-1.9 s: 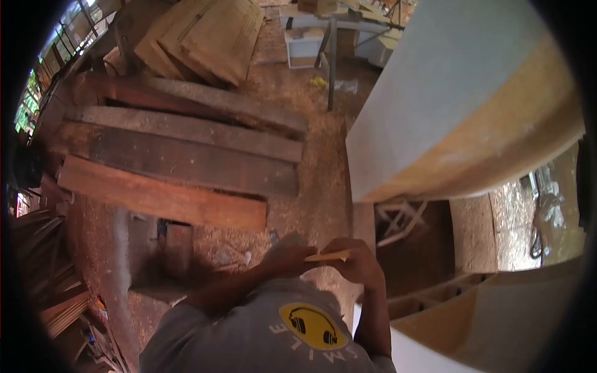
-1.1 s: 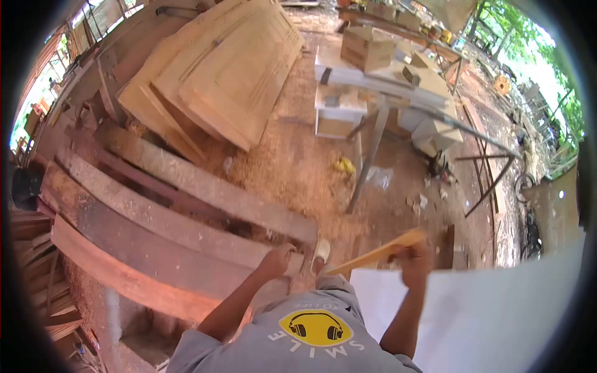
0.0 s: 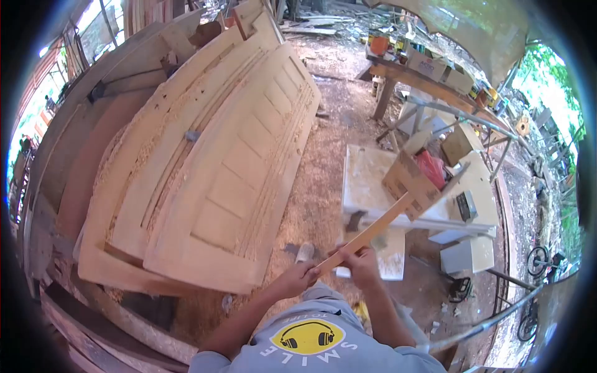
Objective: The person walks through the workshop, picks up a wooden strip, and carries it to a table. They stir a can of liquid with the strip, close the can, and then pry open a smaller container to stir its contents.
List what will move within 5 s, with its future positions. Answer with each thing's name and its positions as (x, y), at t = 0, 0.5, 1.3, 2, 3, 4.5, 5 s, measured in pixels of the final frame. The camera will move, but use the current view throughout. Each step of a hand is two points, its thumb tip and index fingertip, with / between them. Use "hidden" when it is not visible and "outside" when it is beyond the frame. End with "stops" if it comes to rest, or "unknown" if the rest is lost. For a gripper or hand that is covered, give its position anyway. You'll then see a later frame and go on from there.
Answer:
long pale wooden strip: (366, 236) (356, 109) (361, 55) (375, 38) (377, 28) (381, 26) (376, 29)
left hand: (318, 269)/(318, 271) (309, 130)/(313, 129) (335, 50)/(336, 52) (362, 42)/(361, 40) (374, 30)/(375, 33) (359, 37)/(358, 36) (359, 33)/(359, 36)
right hand: (345, 248)/(341, 247) (352, 105)/(350, 107) (362, 55)/(360, 55) (376, 33)/(375, 35) (377, 25)/(378, 26) (390, 16)/(393, 18) (385, 24)/(387, 25)

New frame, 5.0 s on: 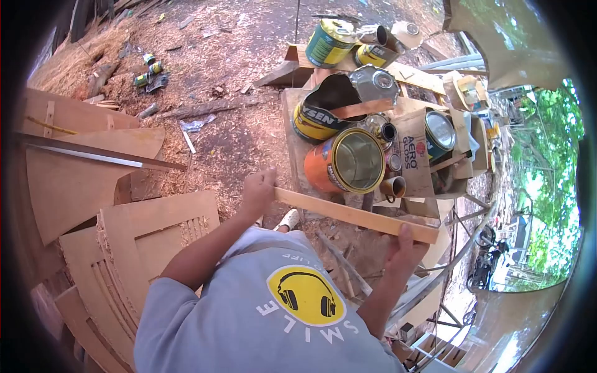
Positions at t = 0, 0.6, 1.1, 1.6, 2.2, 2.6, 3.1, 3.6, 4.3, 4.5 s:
long pale wooden strip: (354, 215) (318, 219) (314, 222) (465, 206) (416, 159) (398, 154) (387, 155) (386, 155) (424, 169) (439, 178)
left hand: (272, 170)/(274, 183) (226, 193)/(218, 196) (304, 229)/(305, 215) (235, 205)/(229, 209) (214, 227)/(209, 229) (214, 225)/(209, 227) (213, 226)/(209, 230) (213, 226)/(209, 229) (215, 222)/(211, 226) (216, 219)/(212, 221)
right hand: (407, 225)/(412, 219) (351, 217)/(354, 205) (335, 225)/(336, 214) (526, 254)/(524, 241) (454, 151)/(452, 150) (417, 144)/(417, 145) (403, 146)/(406, 145) (404, 145)/(405, 144) (472, 171)/(472, 171) (491, 188)/(490, 186)

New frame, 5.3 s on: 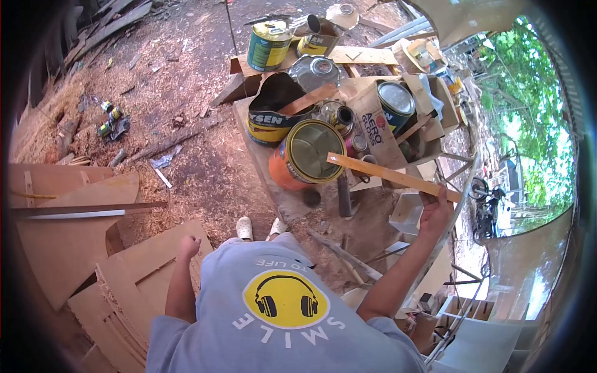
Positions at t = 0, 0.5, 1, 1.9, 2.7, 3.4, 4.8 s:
long pale wooden strip: (395, 176) (404, 178) (408, 176) (395, 177) (395, 174) (395, 168) (402, 178)
left hand: (199, 239)/(195, 243) (202, 239)/(198, 241) (204, 236)/(200, 240) (202, 232)/(198, 236) (353, 210)/(354, 173) (356, 202)/(354, 165) (326, 221)/(326, 208)
right hand: (445, 187)/(441, 185) (454, 187)/(449, 186) (457, 184)/(452, 185) (441, 194)/(436, 194) (424, 196)/(418, 195) (425, 188)/(418, 187) (430, 193)/(425, 193)

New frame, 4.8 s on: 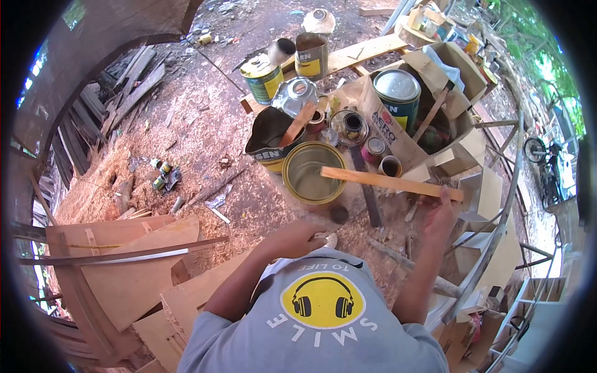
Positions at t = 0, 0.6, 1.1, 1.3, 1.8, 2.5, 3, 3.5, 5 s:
long pale wooden strip: (393, 183) (415, 174) (409, 179) (404, 184) (404, 152) (453, 131) (471, 136) (457, 138) (457, 138)
red-stained wooden stirring stick: (298, 124) (298, 124) (298, 124) (309, 116) (279, 115) (264, 118) (251, 135) (251, 145) (251, 145)
left hand: (322, 242)/(326, 227) (306, 243)/(304, 231) (284, 138)/(281, 136) (309, 114)/(309, 102) (277, 103)/(278, 89) (254, 109)/(250, 97) (243, 130)/(233, 115) (245, 168)/(239, 161) (282, 215)/(275, 205)
right hand: (447, 186)/(443, 187) (471, 174)/(467, 176) (464, 185)/(461, 188) (463, 202)/(460, 206) (444, 229)/(438, 224) (459, 189)/(456, 176) (466, 167)/(465, 160) (399, 181)/(390, 175) (352, 175)/(346, 166)

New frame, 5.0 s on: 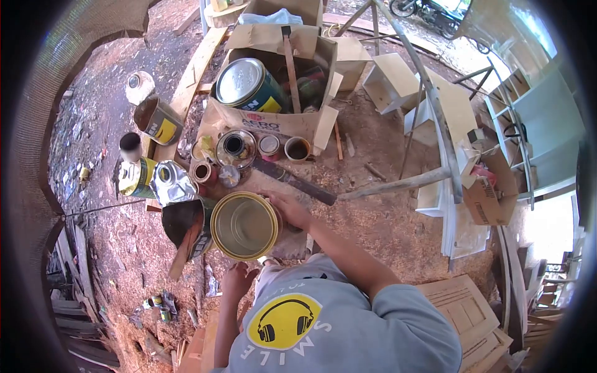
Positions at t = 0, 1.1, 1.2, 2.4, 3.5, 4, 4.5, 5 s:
open orange can with gold rim: (246, 226) (246, 225) (243, 224) (198, 233) stops
left hand: (257, 272)/(246, 270) (252, 258)/(238, 252) (252, 260)/(238, 253) (224, 265)/(224, 255) (221, 263)/(226, 257) (221, 263)/(226, 256) (226, 264)/(225, 253) (224, 261)/(230, 254)
right hand: (271, 197)/(260, 193) (265, 193)/(256, 193) (264, 192)/(255, 193) (209, 184)/(214, 187) (208, 182)/(210, 188) (219, 181)/(219, 185) (218, 185)/(217, 191) (209, 181)/(213, 187)

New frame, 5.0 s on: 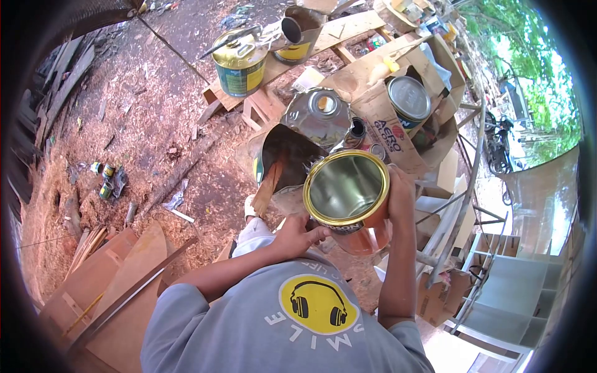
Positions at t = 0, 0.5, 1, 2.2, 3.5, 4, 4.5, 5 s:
red-stained wooden stirring stick: (267, 188) (267, 188) (267, 188) (267, 188) (272, 173) (294, 140) (284, 133) (261, 134)
left hand: (330, 231)/(324, 224) (330, 229)/(324, 227) (330, 229)/(325, 227) (324, 230)/(308, 222) (266, 184)/(259, 185) (299, 142)/(295, 133) (282, 121)/(273, 111) (239, 113)/(216, 99)
right hand: (391, 167)/(378, 169) (390, 164)/(380, 168) (391, 166)/(380, 170) (376, 187)/(364, 183) (384, 192)/(373, 183) (380, 198)/(373, 190) (379, 199)/(372, 191) (381, 204)/(375, 195)

